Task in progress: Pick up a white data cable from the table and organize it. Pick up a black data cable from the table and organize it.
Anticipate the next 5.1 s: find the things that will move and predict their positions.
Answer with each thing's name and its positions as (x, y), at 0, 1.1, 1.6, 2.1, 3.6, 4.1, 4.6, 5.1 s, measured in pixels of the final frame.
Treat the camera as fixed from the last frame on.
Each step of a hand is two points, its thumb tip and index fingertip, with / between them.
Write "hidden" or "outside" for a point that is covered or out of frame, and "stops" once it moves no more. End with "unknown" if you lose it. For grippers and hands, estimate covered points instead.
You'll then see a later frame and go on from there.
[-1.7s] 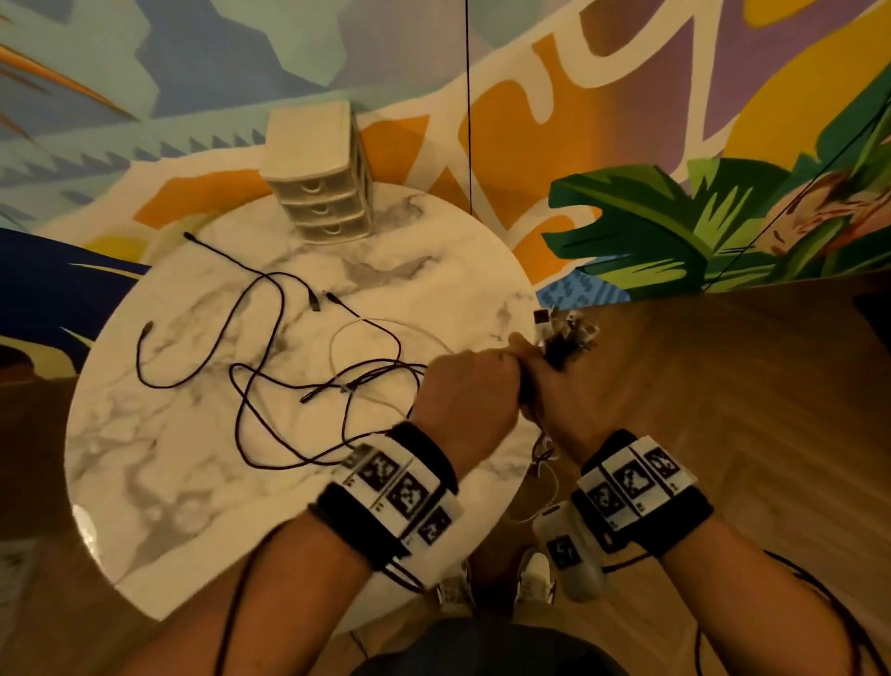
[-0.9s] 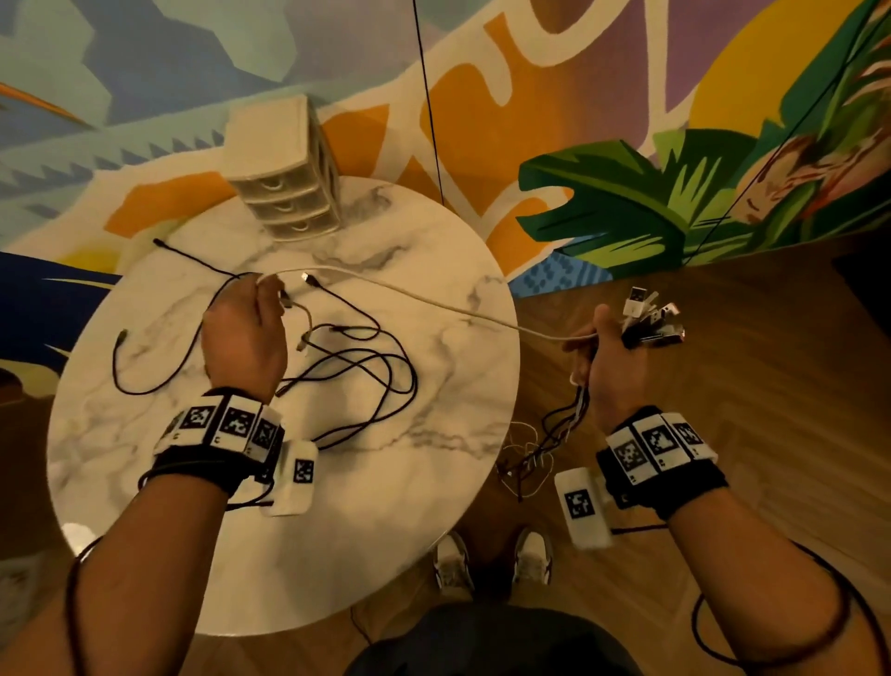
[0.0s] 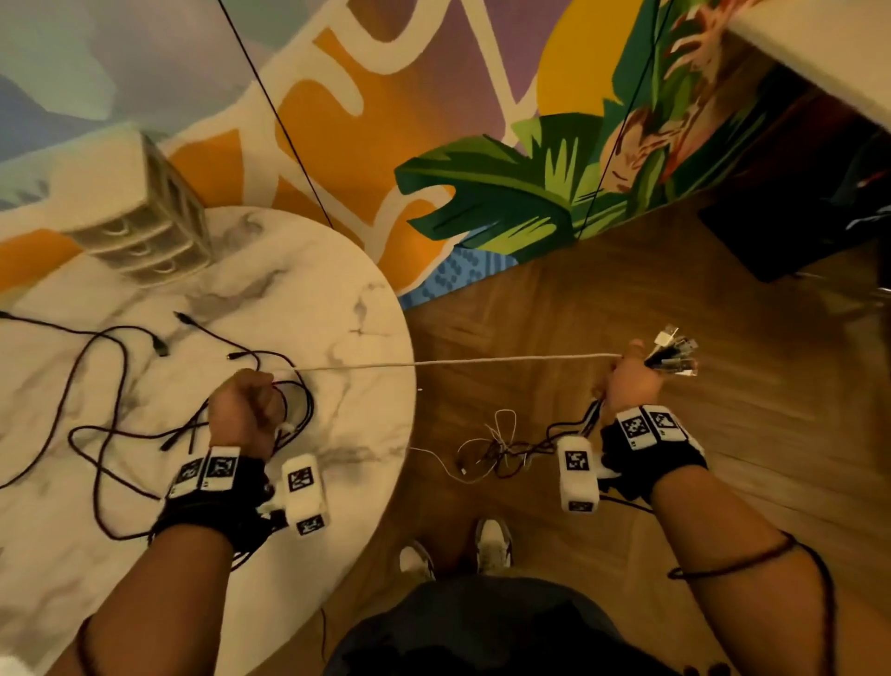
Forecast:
bundle of black and white cables: (657, 358) (656, 309) (588, 268) (601, 244) (540, 309) (468, 358) (402, 394) (362, 370)
white data cable: (418, 362) (504, 342) hidden hidden hidden hidden hidden hidden
long black data cable: (109, 530) (109, 530) (109, 530) (109, 530) (109, 530) (109, 530) (109, 530) (107, 467)
left hand: (280, 380)/(253, 395) (474, 402)/(464, 387) (583, 283)/(600, 287) (634, 234)/(595, 261) (510, 300)/(497, 307) (400, 342)/(389, 351) (316, 436)/(306, 419) (321, 464)/(333, 462)
right hand: (634, 338)/(620, 360) (615, 288)/(606, 329) (552, 279)/(526, 284) (522, 396)/(528, 421) (501, 300)/(495, 322) (435, 360)/(425, 389) (376, 407)/(353, 444) (338, 380)/(340, 404)

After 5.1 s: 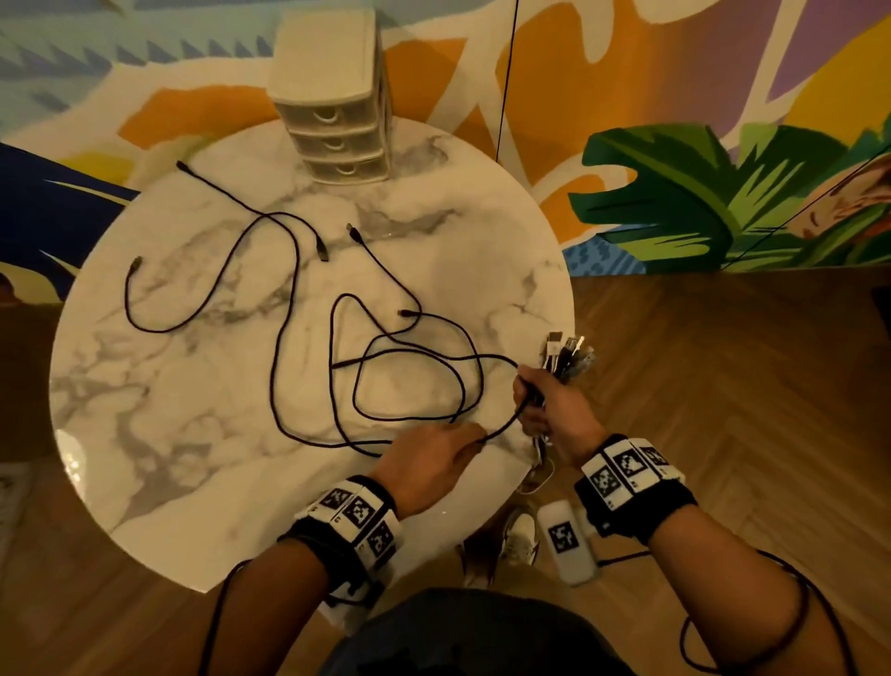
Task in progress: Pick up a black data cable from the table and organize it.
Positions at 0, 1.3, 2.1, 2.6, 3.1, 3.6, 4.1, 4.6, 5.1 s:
bundle of black and white cables: (554, 367) (549, 370) (596, 350) (578, 370) (605, 373) (796, 344) (683, 347) (825, 351) (597, 321)
long black data cable: (432, 446) (399, 454) (456, 486) (494, 470) (523, 488) (438, 361) (457, 355) (506, 287) (397, 395)
left hand: (482, 446)/(483, 443) (403, 379)/(385, 362) (512, 400)/(501, 400) (559, 324)/(567, 340) (577, 349)/(586, 350) (345, 326)/(335, 340) (616, 349)/(613, 331) (363, 265)/(365, 292) (524, 323)/(528, 295)
right hand: (519, 364)/(521, 394) (516, 365)/(521, 399) (552, 330)/(504, 340) (534, 365)/(537, 403) (559, 365)/(555, 389) (760, 299)/(749, 344) (642, 317)/(592, 346) (808, 312)/(748, 301) (556, 304)/(535, 294)

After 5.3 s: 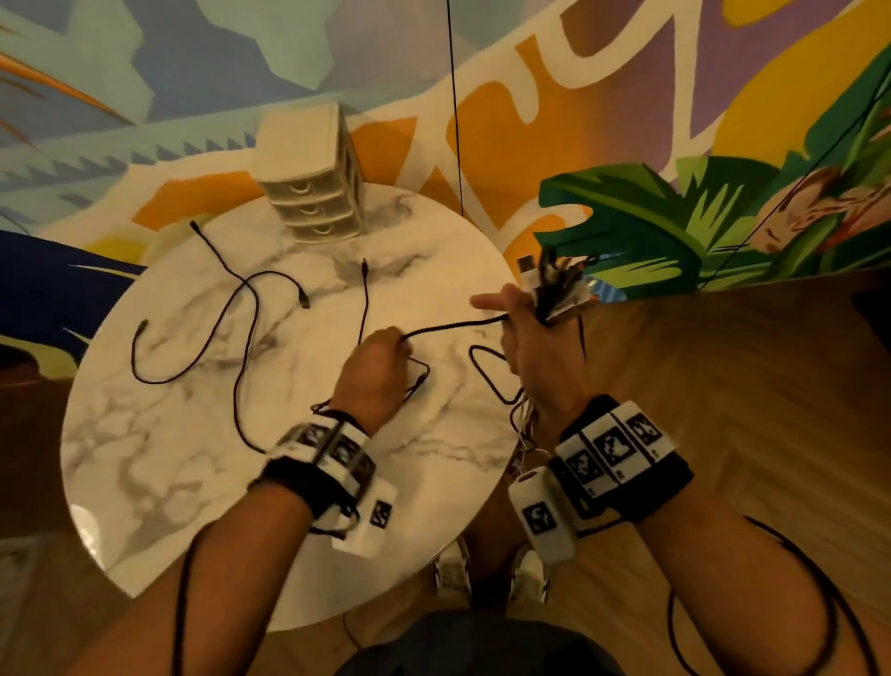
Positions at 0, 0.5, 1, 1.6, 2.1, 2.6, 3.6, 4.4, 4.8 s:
bundle of black and white cables: (548, 297) (662, 311) (520, 285) (639, 284) (777, 303) (857, 377) outside (675, 268) (615, 260)
long black data cable: (425, 330) (409, 292) (468, 327) (419, 213) (564, 221) (739, 384) hidden hidden hidden
left hand: (401, 347)/(408, 349) (261, 242)/(285, 264) (457, 313)/(456, 305) (308, 294)/(316, 335) (511, 314)/(514, 373) (742, 387)/(744, 402) outside (818, 191)/(723, 215) (783, 123)/(693, 165)
right hand: (511, 281)/(477, 300) (630, 281)/(586, 295) (482, 277)/(479, 308) (604, 241)/(561, 270) (746, 271)/(706, 296) (802, 349)/(761, 406) (854, 319)/(863, 367) (665, 431)/(679, 448) (696, 441)/(705, 460)

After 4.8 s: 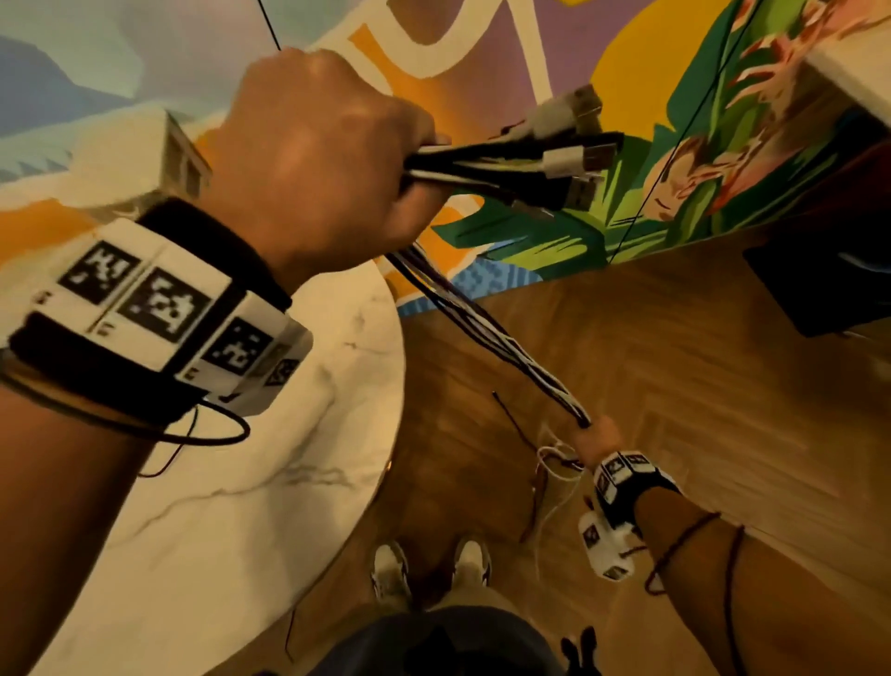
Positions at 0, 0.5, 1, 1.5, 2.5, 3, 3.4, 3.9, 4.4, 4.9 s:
bundle of black and white cables: (425, 265) (514, 192) (504, 209) (549, 347) (435, 371) (391, 398) (384, 422) (339, 402) (363, 406) (377, 349)
black data cable: (156, 471) (156, 471) (156, 471) (156, 471) (116, 495) (180, 554) (188, 586) (113, 619) (169, 548) (25, 582)
left hand: (443, 127)/(384, 176) (496, 102)/(434, 159) (530, 185)/(500, 238) (532, 398)/(554, 360) (223, 476)/(216, 458) (279, 440)/(266, 426) (295, 447)/(283, 452) (290, 410)/(301, 402) (334, 412)/(353, 388) (391, 390)/(408, 367)
right hand: (567, 425)/(575, 444) (554, 284)/(575, 313) (545, 416)/(551, 421) (491, 337)/(473, 330) (404, 360)/(400, 401) (365, 390)/(355, 432) (359, 422)/(334, 448) (313, 396)/(296, 423) (333, 414)/(311, 442) (332, 360)/(325, 365)

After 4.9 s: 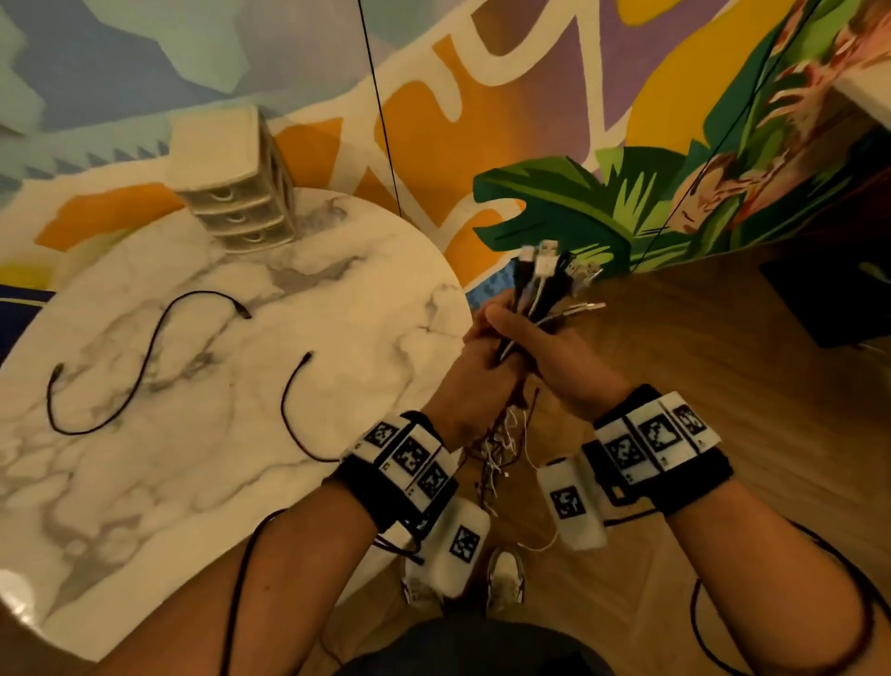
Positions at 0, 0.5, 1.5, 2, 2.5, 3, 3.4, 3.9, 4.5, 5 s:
bundle of black and white cables: (529, 307) (566, 301) (643, 239) (590, 211) (532, 198) (521, 192) (549, 208) (634, 225) (541, 264) (620, 259)
left hand: (540, 343)/(561, 322) (591, 297)/(566, 331) (677, 246)/(642, 277) (651, 109)/(629, 124) (596, 65)/(578, 87) (598, 42)/(573, 59) (627, 65)/(613, 74) (647, 221)/(636, 213) (544, 178)/(537, 207) (646, 264)/(643, 284)
right hand: (486, 316)/(475, 322) (503, 401)/(536, 409) (592, 285)/(579, 272) (571, 391)/(594, 404) (598, 424)/(597, 432) (615, 435)/(625, 444) (618, 445)/(623, 451) (668, 263)/(653, 242) (624, 349)/(634, 382) (615, 337)/(587, 319)

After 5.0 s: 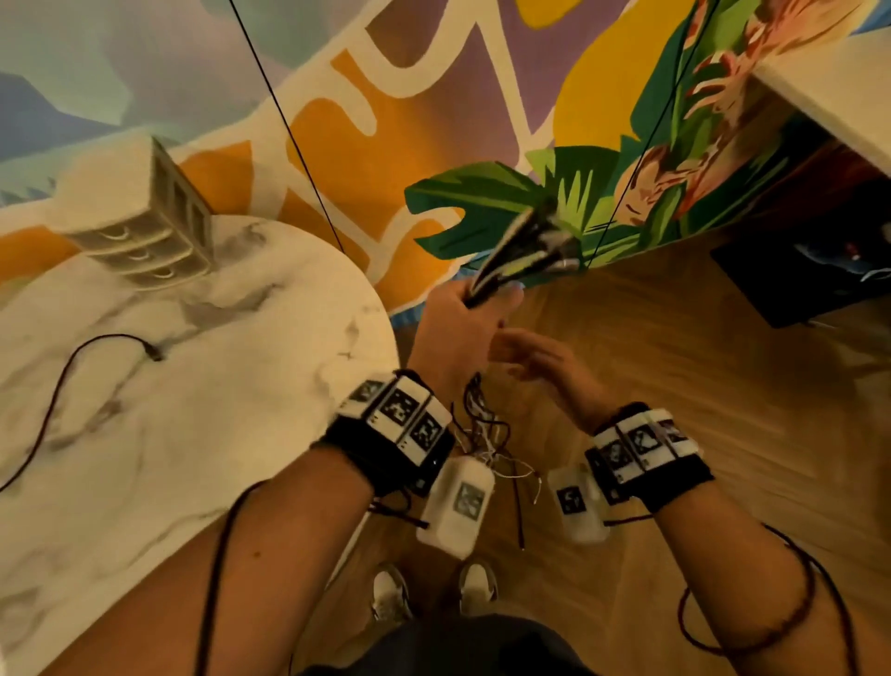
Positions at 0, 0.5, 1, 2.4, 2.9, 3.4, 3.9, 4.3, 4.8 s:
bundle of black and white cables: (487, 286) (498, 350) (456, 366) (355, 403) (345, 418) (425, 377) (518, 318) (484, 350) (424, 255)
short black data cable: (56, 394) (56, 394) (56, 394) outside outside (209, 482) (340, 460) hidden hidden
left hand: (515, 288)/(511, 310) (492, 394)/(504, 353) (489, 357)/(466, 333) (256, 444)/(260, 448) (300, 404)/(317, 396) (255, 509)/(266, 497) (453, 531)/(446, 561) (491, 406)/(490, 353) (461, 258)/(418, 291)
right hand: (508, 361)/(483, 342) (456, 344)/(427, 385) (397, 390)/(382, 379) (330, 410)/(300, 436) (321, 430)/(312, 446) (386, 354)/(379, 404) (484, 285)/(481, 337) (437, 329)/(431, 353) (407, 393)/(435, 411)

